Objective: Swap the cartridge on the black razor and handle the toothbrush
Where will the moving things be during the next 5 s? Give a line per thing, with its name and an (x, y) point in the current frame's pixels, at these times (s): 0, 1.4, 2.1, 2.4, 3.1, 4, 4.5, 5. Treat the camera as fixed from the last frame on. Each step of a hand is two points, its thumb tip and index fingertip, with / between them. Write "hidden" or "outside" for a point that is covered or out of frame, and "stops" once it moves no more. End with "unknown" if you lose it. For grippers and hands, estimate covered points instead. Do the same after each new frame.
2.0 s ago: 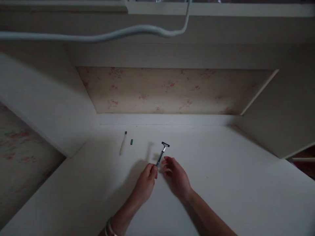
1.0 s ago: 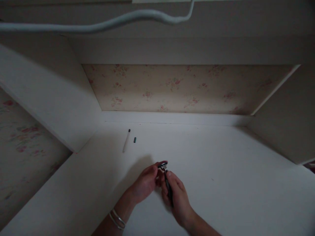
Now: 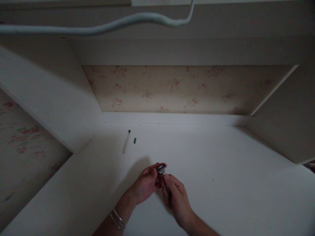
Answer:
black razor handle: (167, 187) (163, 143) (161, 143) (160, 144) stops
long green razor cartridge: (160, 168) (148, 160) (149, 160) (150, 161) (153, 164) (150, 163) (146, 160) (145, 157)
white toothbrush: (127, 142) (127, 142) (127, 142) (127, 142) (127, 142) (127, 142) (127, 142) (133, 153)
left hand: (157, 170)/(164, 166) (148, 163)/(149, 156) (151, 164)/(149, 156) (151, 165)/(148, 156) (156, 170)/(152, 159) (144, 161)/(147, 161) (139, 160)/(141, 160) (138, 159)/(141, 158)
right hand: (166, 175)/(165, 188) (164, 144)/(163, 142) (162, 141)/(164, 141) (163, 146)/(161, 148) (154, 160)/(154, 166) (153, 153)/(152, 159) (126, 155)/(124, 148) (134, 169)/(132, 169)

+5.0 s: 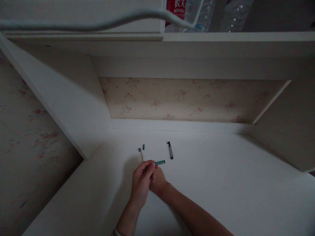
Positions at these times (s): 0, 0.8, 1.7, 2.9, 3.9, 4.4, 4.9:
white toothbrush: (143, 159) (175, 169) (166, 178) (166, 189) (170, 185) (168, 186) (164, 190)
left hand: (154, 164)/(156, 163) (154, 163)/(156, 162) (155, 163)/(157, 162) (160, 165)/(161, 166) stops
right hand: (146, 175)/(144, 175) (177, 183)/(173, 178) (171, 185)/(166, 184) (162, 196)/(160, 198) (166, 191)/(162, 196) (165, 193)/(161, 198) (162, 195)/(159, 201)

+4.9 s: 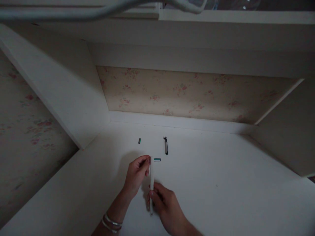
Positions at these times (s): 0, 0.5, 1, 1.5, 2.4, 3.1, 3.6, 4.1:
white toothbrush: (152, 184) (154, 182) (158, 180) (158, 179) (153, 181) (153, 181) (154, 180) (157, 178)

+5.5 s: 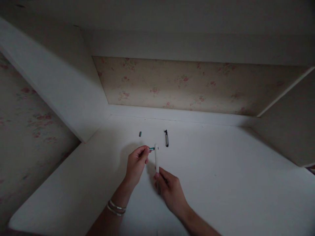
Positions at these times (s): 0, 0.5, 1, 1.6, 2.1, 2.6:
white toothbrush: (157, 168) (157, 167) (154, 168) (159, 166) (171, 157) (205, 147)
right hand: (156, 175)/(154, 184) (155, 174)/(153, 181) (155, 175)/(153, 182) (157, 173)/(154, 179) (172, 167)/(168, 164) (206, 149)/(204, 147)

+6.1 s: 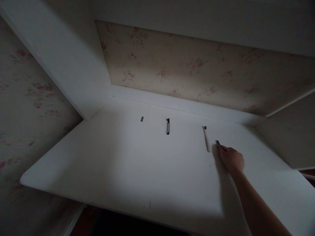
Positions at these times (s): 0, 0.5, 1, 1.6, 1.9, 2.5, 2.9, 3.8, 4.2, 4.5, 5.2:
black razor handle: (168, 127) (168, 127) (168, 127) (168, 127) (168, 125) (171, 145) (168, 155) (165, 161) stops
long green razor cartridge: (218, 143) (213, 139) stops
small dark green razor cartridge: (142, 119) (142, 119) (142, 119) (141, 120) (142, 120) (156, 129) (157, 135) (162, 142) (163, 143) (162, 143) (160, 145)
right hand: (218, 146)/(221, 148) (213, 141)/(218, 146) (215, 139)/(214, 140) (169, 125)/(172, 123) (168, 123)/(169, 123) (173, 137)/(167, 138) (172, 144)/(165, 148) (166, 150)/(161, 157) stops

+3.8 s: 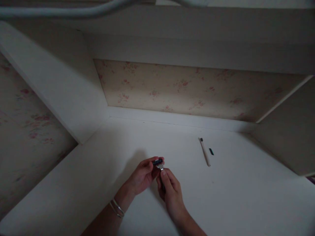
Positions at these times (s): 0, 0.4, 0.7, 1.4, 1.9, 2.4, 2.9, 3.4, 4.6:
black razor handle: (163, 183) (162, 184) (161, 184) (161, 184) (161, 187) (159, 186) (159, 186) (161, 187) (160, 190)
small dark green razor cartridge: (157, 162) (158, 163) (158, 163) (156, 165) (155, 166) (155, 165) (156, 166) (155, 168) (154, 169)
left hand: (153, 164)/(157, 159) (153, 166)/(157, 160) (152, 167)/(156, 159) (151, 169)/(153, 163) (153, 170)/(155, 169) (152, 170)/(154, 165) (153, 170)/(153, 166) (152, 171)/(154, 169) (151, 174)/(153, 169)
right hand: (162, 171)/(158, 180) (161, 171)/(159, 181) (160, 170)/(158, 180) (159, 170)/(157, 182) (160, 171)/(157, 184) (159, 171)/(156, 185) (160, 171)/(157, 184) (161, 171)/(157, 185) (160, 173)/(155, 186)

